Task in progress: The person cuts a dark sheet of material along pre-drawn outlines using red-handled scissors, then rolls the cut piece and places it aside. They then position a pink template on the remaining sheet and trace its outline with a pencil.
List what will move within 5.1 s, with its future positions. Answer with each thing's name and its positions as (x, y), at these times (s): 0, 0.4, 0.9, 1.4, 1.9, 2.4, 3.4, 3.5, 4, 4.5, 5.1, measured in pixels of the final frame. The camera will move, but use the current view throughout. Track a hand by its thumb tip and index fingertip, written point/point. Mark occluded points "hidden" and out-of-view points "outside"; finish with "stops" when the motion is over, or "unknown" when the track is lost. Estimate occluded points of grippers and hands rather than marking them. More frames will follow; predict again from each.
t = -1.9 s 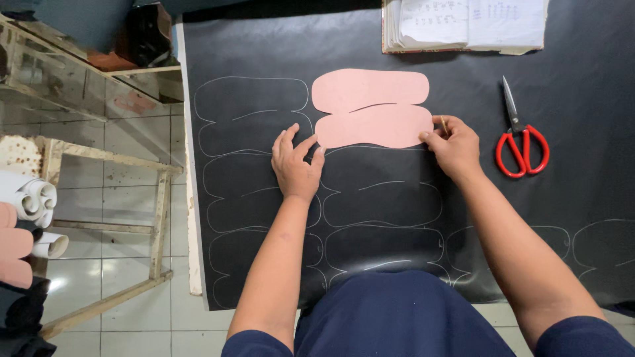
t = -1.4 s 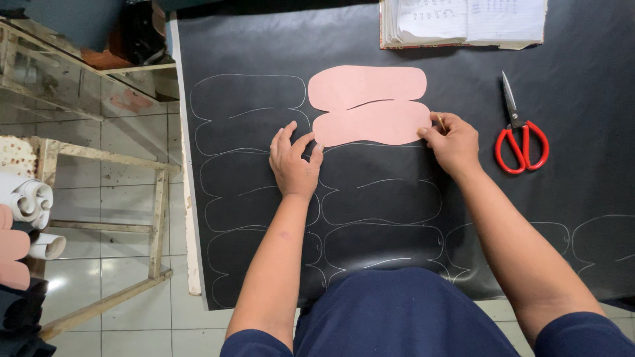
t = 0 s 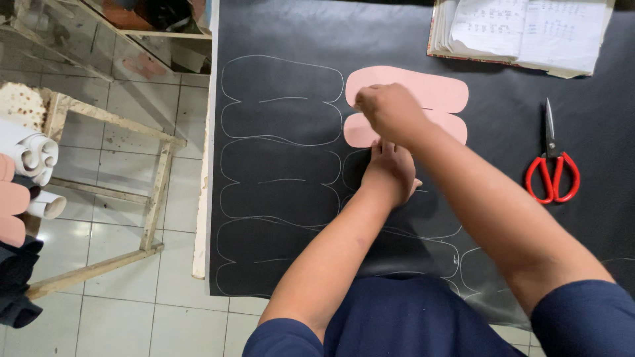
pink double-insole template: (407, 108) (407, 108) (407, 108) (407, 108) (407, 108) (407, 108) (407, 108) (407, 108) (407, 108) (408, 121) (631, 212)
red-handled scissors: (552, 159) (552, 159) (552, 159) (552, 159) (552, 159) (552, 159) (552, 159) (552, 159) (552, 159) (552, 159) (568, 163)
thin yellow pencil: (357, 105) (345, 81) (352, 62) (388, 90) (425, 118) (463, 147) (397, 107) (393, 108) (450, 108) (468, 160) hidden
left hand: (418, 183)/(405, 145) (417, 183)/(403, 136) (414, 184)/(400, 132) (415, 183)/(403, 135) (415, 183)/(405, 141) (414, 121)/(398, 132) (386, 147)/(397, 134) (385, 148)/(397, 136) (386, 148)/(399, 134) (388, 149)/(398, 129) (548, 189)/(536, 160)
right hand: (361, 106)/(361, 104) (346, 82)/(348, 80) (352, 65)/(352, 64) (453, 70)/(453, 70) (454, 109)/(455, 106) (458, 151)/(461, 145) (408, 107)/(408, 107) (402, 106)/(401, 107) (460, 105)/(459, 107) (454, 157)/(455, 161) outside/(630, 267)

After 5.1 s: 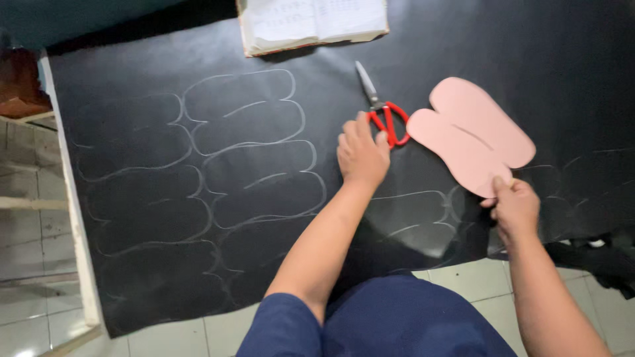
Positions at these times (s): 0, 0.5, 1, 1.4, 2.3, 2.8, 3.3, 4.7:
pink double-insole template: (471, 135) (458, 136) (382, 150) (377, 156) stops
red-handled scissors: (380, 110) (341, 129) (237, 189) stops
left hand: (380, 137)/(359, 116) (332, 143)/(326, 142) (254, 200)/(241, 200) (335, 203)/(323, 184) (334, 206)/(326, 188) (334, 206)/(325, 190) (379, 200)/(372, 183) (377, 202)/(377, 186)
right hand: (495, 176)/(490, 182) (488, 177)/(485, 179) (438, 164)/(436, 154) (431, 165)/(436, 160) (430, 169)/(434, 164) (428, 168)/(434, 164) (382, 159)/(383, 155) (335, 127)/(336, 123)

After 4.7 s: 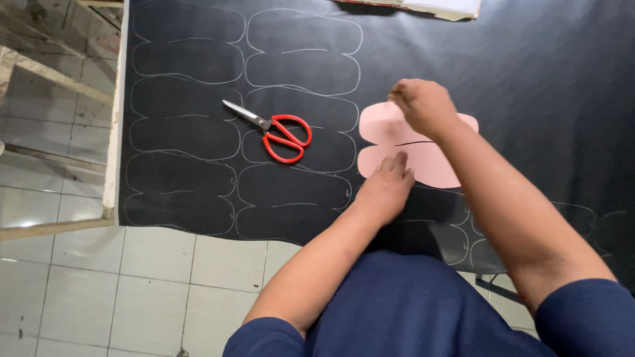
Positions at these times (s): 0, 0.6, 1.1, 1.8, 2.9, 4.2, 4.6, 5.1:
pink double-insole template: (418, 144) (418, 144) (418, 144) (418, 144) (418, 144) (456, 69) (423, 66) (422, 65)
thin yellow pencil: hidden (483, 135) (483, 165) hidden (413, 144) (519, 103) (492, 95) (491, 95)
left hand: (403, 186)/(409, 171) (398, 190)/(408, 171) (401, 183)/(404, 176) (411, 138)/(404, 157) (393, 181)/(404, 166) (376, 126)/(374, 106) (368, 104)/(361, 88) (367, 102)/(360, 86)
right hand: (391, 96)/(393, 94) (479, 135)/(482, 132) (482, 167)/(482, 163) (382, 185)/(380, 177) (412, 143)/(408, 140) (495, 107)/(507, 100) (468, 98)/(480, 92) (465, 99)/(478, 95)

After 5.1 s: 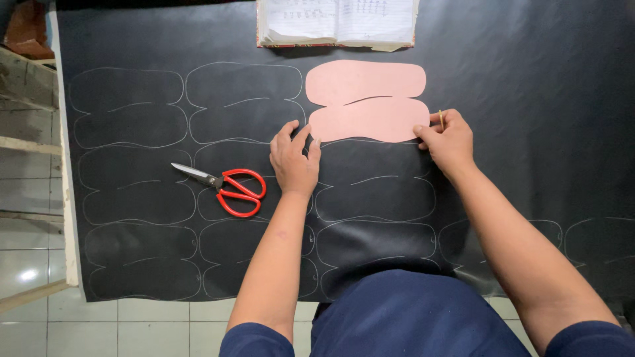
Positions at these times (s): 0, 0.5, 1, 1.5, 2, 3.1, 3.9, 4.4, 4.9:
thin yellow pencil: (442, 120) (439, 120) (435, 118) hidden hidden hidden (412, 93) (418, 137) (393, 121)
left hand: (318, 143)/(309, 128) (319, 143)/(310, 128) (390, 160)/(383, 134) (413, 165)/(401, 138) (408, 160)/(406, 135) (408, 169)/(391, 132) (394, 138)/(394, 132) (382, 87)/(389, 119) (381, 118)/(387, 121)
right hand: (417, 127)/(429, 120) (417, 126)/(429, 120) (417, 128)/(434, 123) (358, 127)/(360, 126) (326, 135)/(325, 135) (327, 54)/(328, 54) (412, 92)/(414, 91) (415, 138)/(415, 135) (396, 117)/(391, 115)

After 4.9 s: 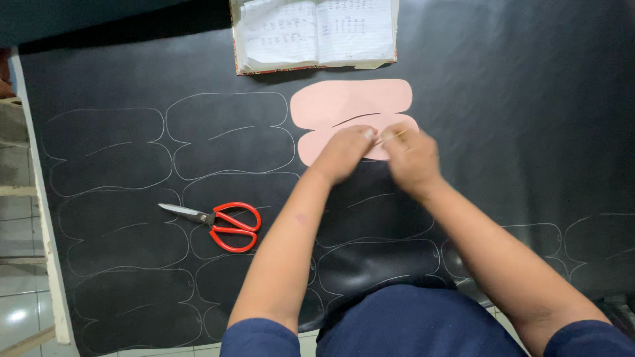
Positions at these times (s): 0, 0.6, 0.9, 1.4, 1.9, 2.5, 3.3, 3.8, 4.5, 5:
pink double-insole template: (353, 120) (353, 120) (353, 120) (354, 120) (500, 187) stops
thin yellow pencil: (385, 140) (341, 123) (388, 109) (425, 123) (568, 212) (571, 204) (566, 202) (564, 201) (497, 214) (445, 224)
left hand: (372, 136)/(378, 138) (373, 158)/(372, 151) (375, 153)/(376, 146) (374, 155)/(374, 138) (376, 151)/(362, 128) (445, 232)/(431, 203) (445, 231)/(435, 208) (445, 230)/(435, 208) (475, 226)/(474, 207) (475, 230)/(481, 208)
right hand: (387, 136)/(382, 134) (347, 118)/(341, 118) (387, 103)/(388, 104) (408, 135)/(410, 137) (541, 219)/(551, 222) (547, 206)/(554, 197) (542, 202)/(549, 192) (541, 201)/(549, 192) (516, 191)/(512, 188) (443, 221)/(442, 219)

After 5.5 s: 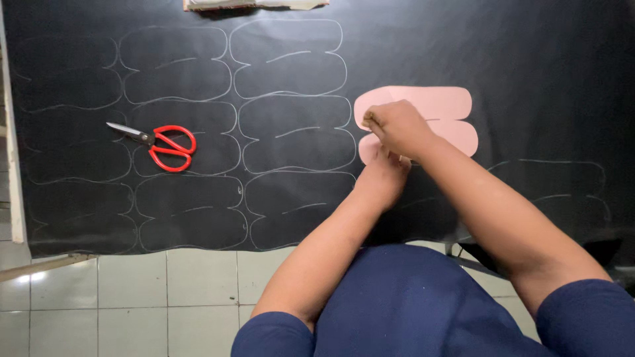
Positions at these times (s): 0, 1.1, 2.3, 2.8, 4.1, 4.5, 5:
pink double-insole template: (416, 123) (416, 123) (416, 123) (416, 123) (416, 123) (413, 124) (434, 34)
thin yellow pencil: (368, 120) (476, 107) (382, 161) hidden (481, 118) (488, 137) (512, 51)
left hand: (405, 165)/(404, 155) (395, 173)/(406, 153) (402, 117)/(403, 136) (395, 141)/(395, 143) (388, 166)/(397, 146) (389, 165)/(398, 144) (362, 109)/(355, 91)
right hand: (365, 120)/(366, 119) (472, 106)/(472, 104) (384, 165)/(381, 161) (397, 161)/(395, 156) (486, 114)/(477, 115) (472, 141)/(468, 143) (487, 61)/(497, 54)

